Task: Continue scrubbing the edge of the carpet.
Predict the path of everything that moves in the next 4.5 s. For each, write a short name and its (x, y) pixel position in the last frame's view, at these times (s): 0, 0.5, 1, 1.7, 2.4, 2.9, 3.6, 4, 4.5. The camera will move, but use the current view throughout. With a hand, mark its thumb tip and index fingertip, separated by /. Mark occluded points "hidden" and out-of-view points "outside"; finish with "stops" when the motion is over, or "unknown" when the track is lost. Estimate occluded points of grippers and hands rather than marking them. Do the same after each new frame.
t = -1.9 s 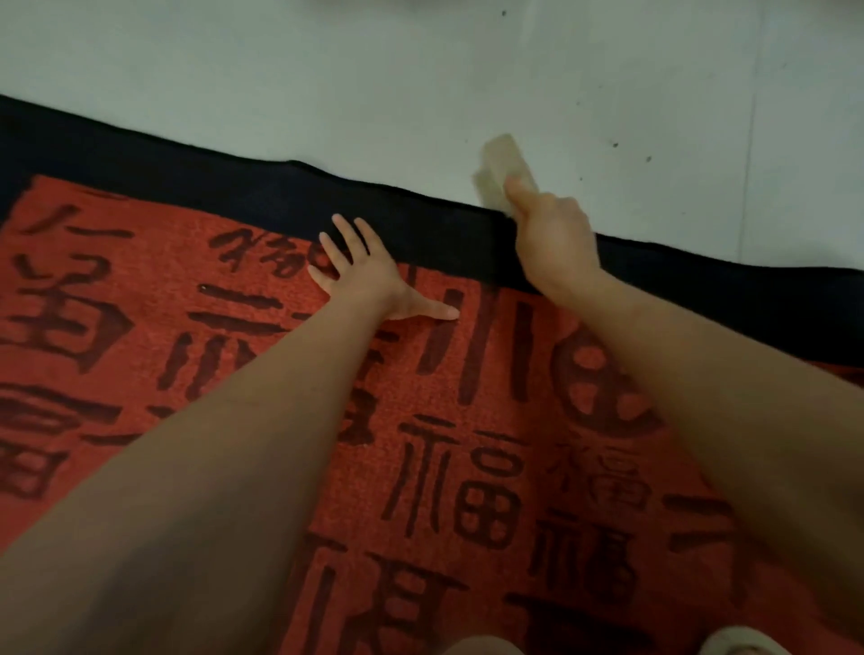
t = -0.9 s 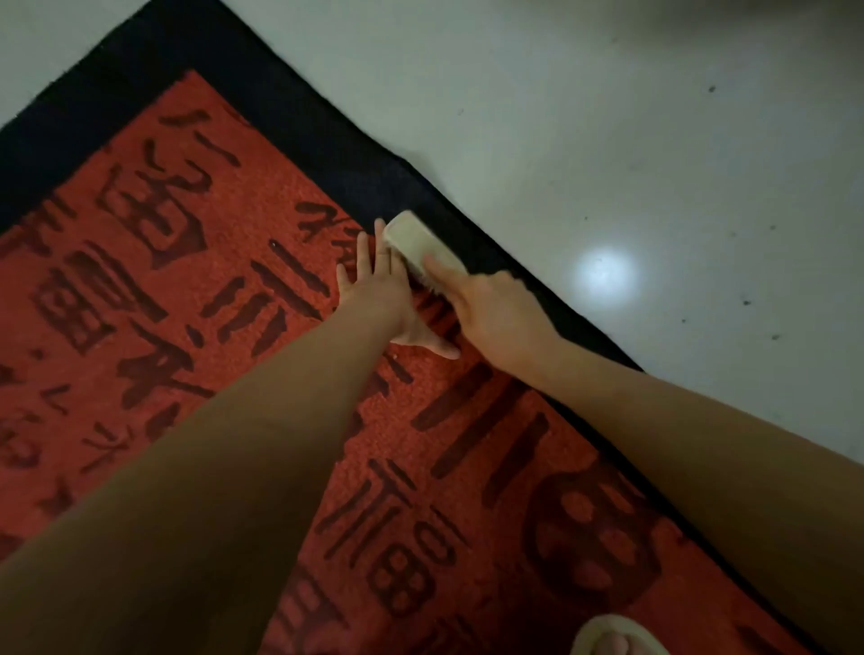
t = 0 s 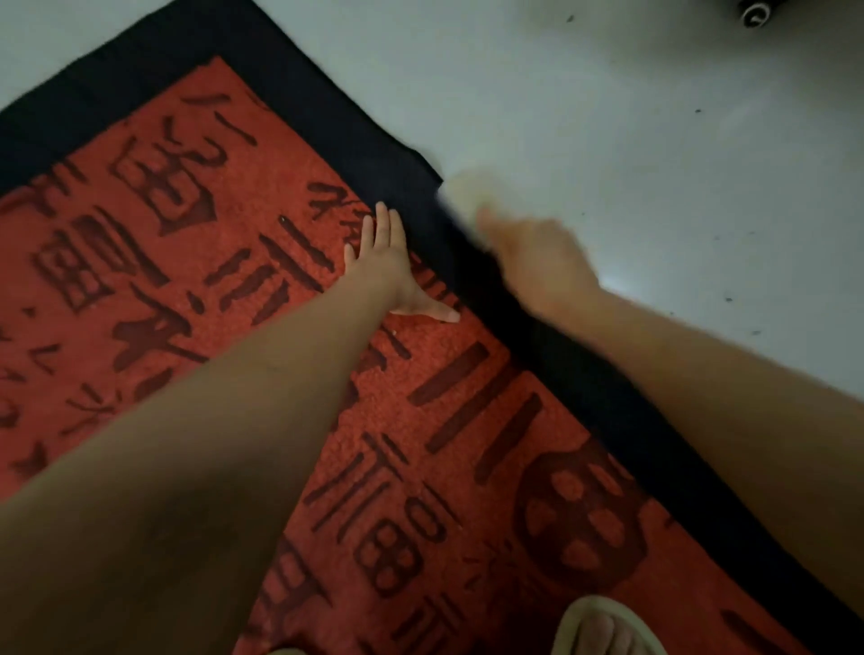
cream scrub brush: (478, 209) (560, 268) (540, 269) (507, 254) (383, 180) (362, 149) (392, 145) (398, 134) (421, 163)
left hand: (457, 322)/(392, 208) (509, 302)/(435, 202) (517, 306)/(428, 196) (515, 307)/(433, 198) (410, 242)/(342, 136) (393, 233)/(330, 117) (415, 229)/(341, 131) (421, 235)/(351, 131) (423, 234)/(359, 128)
right hand: (504, 247)/(478, 216) (583, 309)/(562, 261) (564, 295)/(536, 265) (540, 293)/(509, 259) (398, 216)/(380, 180) (377, 177)/(358, 157) (411, 181)/(387, 146) (420, 164)/(396, 132) (441, 198)/(419, 163)

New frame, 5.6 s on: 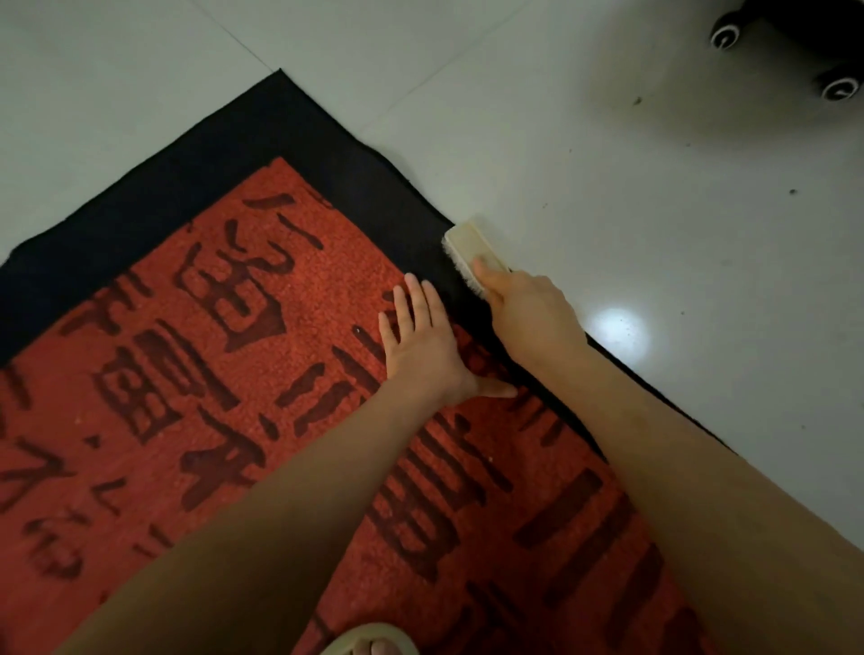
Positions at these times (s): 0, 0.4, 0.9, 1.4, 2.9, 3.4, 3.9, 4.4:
cream scrub brush: (477, 261) (458, 283) (478, 317) (419, 259) (393, 223) (438, 256) (509, 305) (508, 267)
left hand: (518, 390)/(424, 276) (515, 393)/(417, 272) (439, 306)/(367, 243) (387, 266)/(359, 232) (389, 269)/(353, 236) (390, 269)/(359, 233) (435, 277)/(405, 237) (438, 277)/(408, 238)
right hand: (498, 292)/(469, 260) (483, 309)/(452, 280) (500, 346)/(470, 312) (441, 283)/(416, 251) (415, 250)/(392, 226) (469, 290)/(439, 246) (534, 345)/(512, 285) (526, 311)/(504, 259)

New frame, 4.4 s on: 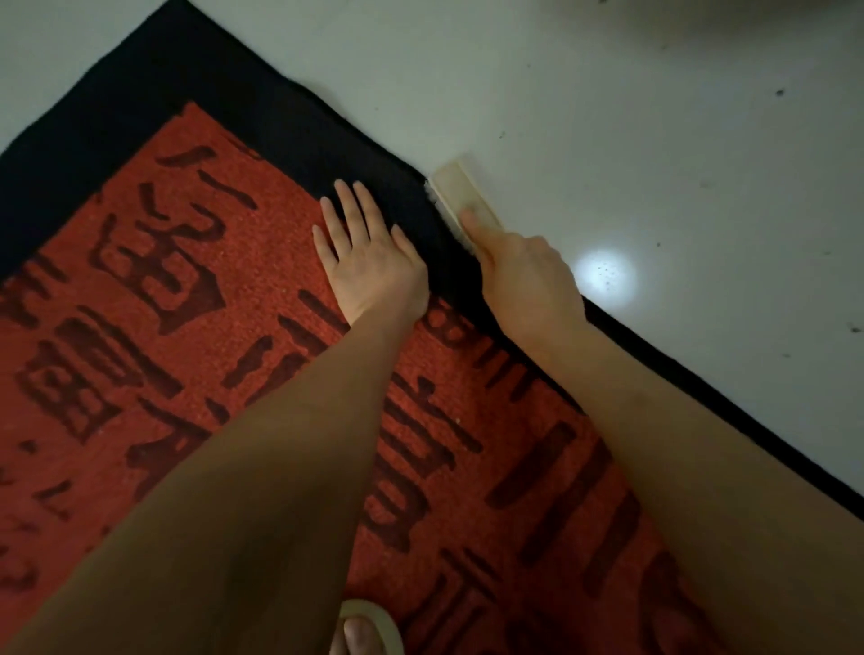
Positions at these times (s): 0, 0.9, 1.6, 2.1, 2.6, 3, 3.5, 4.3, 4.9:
cream scrub brush: (463, 208) (550, 285) (367, 141) (363, 187) (338, 139) (373, 168) (420, 240) (472, 240) (421, 211)
left hand: (389, 228)/(350, 185) (388, 226)/(351, 183) (333, 185)/(292, 145) (336, 187)/(296, 147) (330, 189)/(297, 144) (331, 186)/(295, 144) (370, 236)/(339, 190) (415, 258)/(381, 210) (354, 205)/(319, 158)
right hand: (487, 256)/(458, 199) (568, 338)/(546, 271) (400, 181)/(371, 140) (391, 219)/(359, 177) (365, 172)/(338, 136) (402, 207)/(377, 169) (443, 284)/(416, 235) (495, 283)/(470, 227) (448, 254)/(424, 186)

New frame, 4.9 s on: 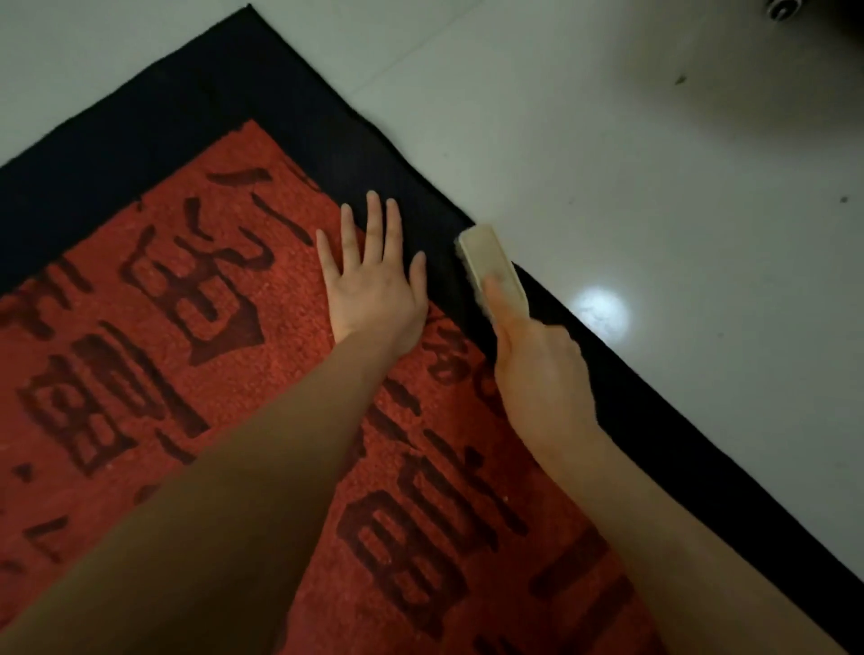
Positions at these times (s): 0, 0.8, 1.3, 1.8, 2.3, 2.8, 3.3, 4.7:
cream scrub brush: (491, 275) (436, 200) (436, 285) (612, 294) (542, 357) (491, 285) (416, 277) (342, 196)
left hand: (413, 253)/(382, 200) (338, 231)/(321, 174) (361, 239)/(328, 190) (428, 316)/(405, 260) (446, 302)/(410, 251) (396, 292)/(356, 242) (322, 207)/(281, 169) (268, 157)/(229, 123)
right hand: (512, 322)/(499, 251) (478, 239)/(439, 195) (469, 324)/(432, 273) (628, 344)/(607, 285) (575, 414)/(545, 348) (525, 345)/(505, 269) (450, 321)/(411, 254) (394, 245)/(324, 182)

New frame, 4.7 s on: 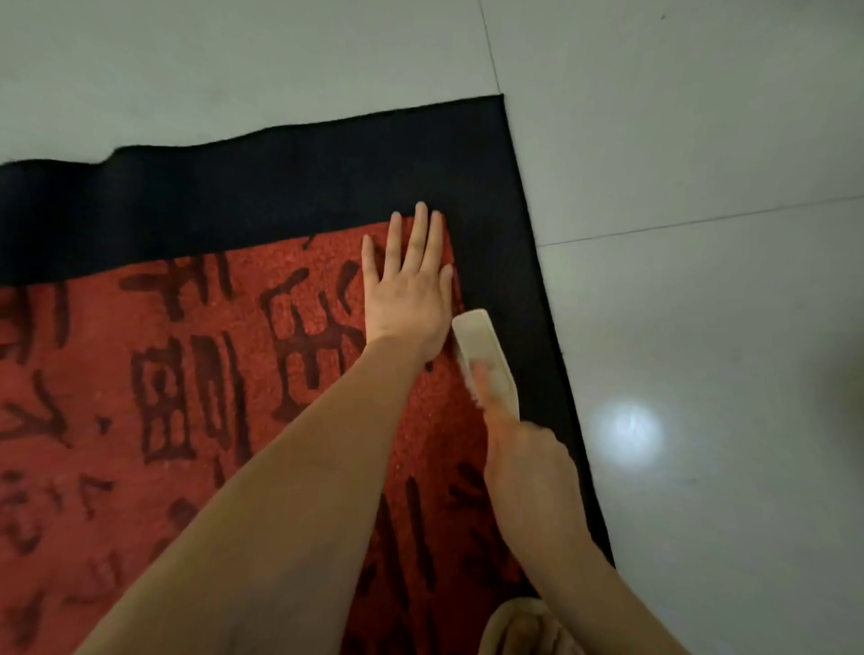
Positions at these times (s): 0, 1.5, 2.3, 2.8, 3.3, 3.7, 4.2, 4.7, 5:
cream scrub brush: (485, 363) (480, 247) (452, 153) (459, 136) (501, 93) (500, 115) (508, 153) (508, 120) (528, 261)
left hand: (440, 262)/(426, 212) (430, 188)/(419, 143) (423, 156)/(409, 103) (421, 154)/(409, 105) (451, 148)/(438, 102) (466, 150)/(460, 102) (464, 151)/(458, 104) (464, 156)/(455, 107) (476, 205)/(469, 156)
right hand: (502, 436)/(477, 344) (492, 304)/(473, 231) (461, 203)/(448, 139) (472, 174)/(456, 120) (509, 142)/(500, 94) (511, 154)/(500, 106) (519, 201)/(509, 139) (515, 162)/(507, 110) (536, 319)/(527, 244)

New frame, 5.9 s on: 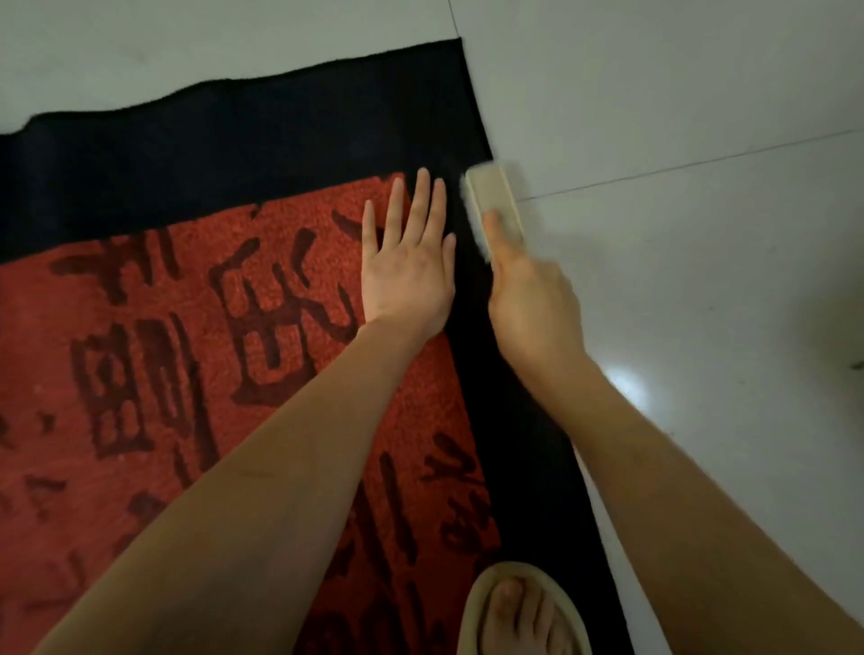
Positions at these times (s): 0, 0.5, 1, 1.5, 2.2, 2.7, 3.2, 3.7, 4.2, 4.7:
cream scrub brush: (494, 212) (476, 231) (472, 377) (515, 256) (503, 184) (477, 100) (456, 69) (391, 63) (454, 163) (533, 270)
left hand: (443, 234)/(429, 180) (428, 229)/(422, 177) (428, 225)/(413, 173) (448, 224)/(425, 169) (448, 180)/(434, 128) (440, 134)/(422, 78) (391, 132)/(368, 81) (360, 123)/(340, 73) (368, 160)/(339, 106) (393, 298)/(371, 243)
right hand: (500, 266)/(494, 200) (491, 269)/(514, 219) (475, 427)/(495, 452) (525, 304)/(532, 325) (508, 225)/(515, 242) (486, 133)/(498, 147) (466, 107)/(481, 119) (406, 102)/(419, 112) (466, 203)/(489, 169) (545, 333)/(538, 262)

